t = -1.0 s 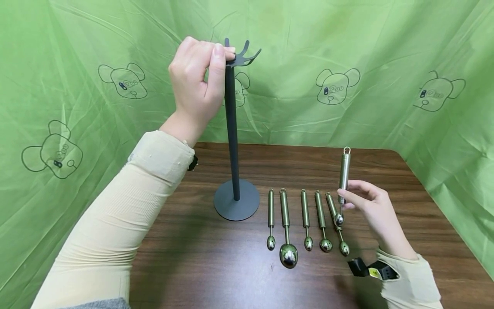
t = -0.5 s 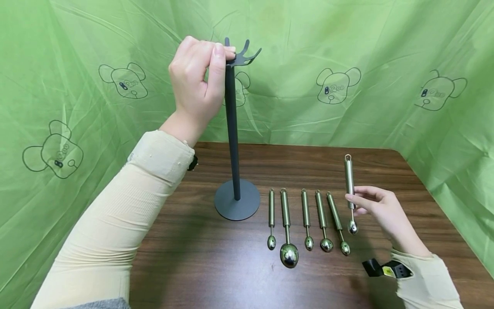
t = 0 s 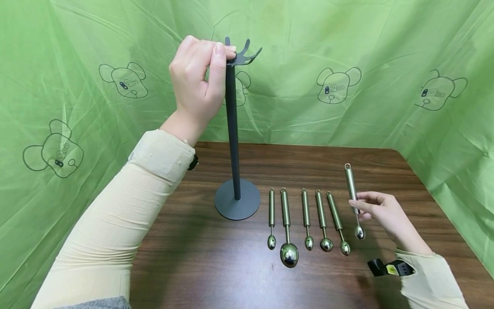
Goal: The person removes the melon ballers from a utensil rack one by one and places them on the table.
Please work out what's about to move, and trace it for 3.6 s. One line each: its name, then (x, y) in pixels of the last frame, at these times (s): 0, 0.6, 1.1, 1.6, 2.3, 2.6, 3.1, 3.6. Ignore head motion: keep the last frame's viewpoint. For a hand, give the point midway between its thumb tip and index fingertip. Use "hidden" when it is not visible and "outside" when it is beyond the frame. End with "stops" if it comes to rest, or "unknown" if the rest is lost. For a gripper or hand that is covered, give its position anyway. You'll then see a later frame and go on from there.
small steel melon baller: (354, 202) (353, 212) (352, 215) (350, 217) (347, 220) (347, 221) (346, 220) hidden
right hand: (352, 200) (351, 212) (351, 215) (349, 218) (347, 221) (346, 222) (347, 218) unknown

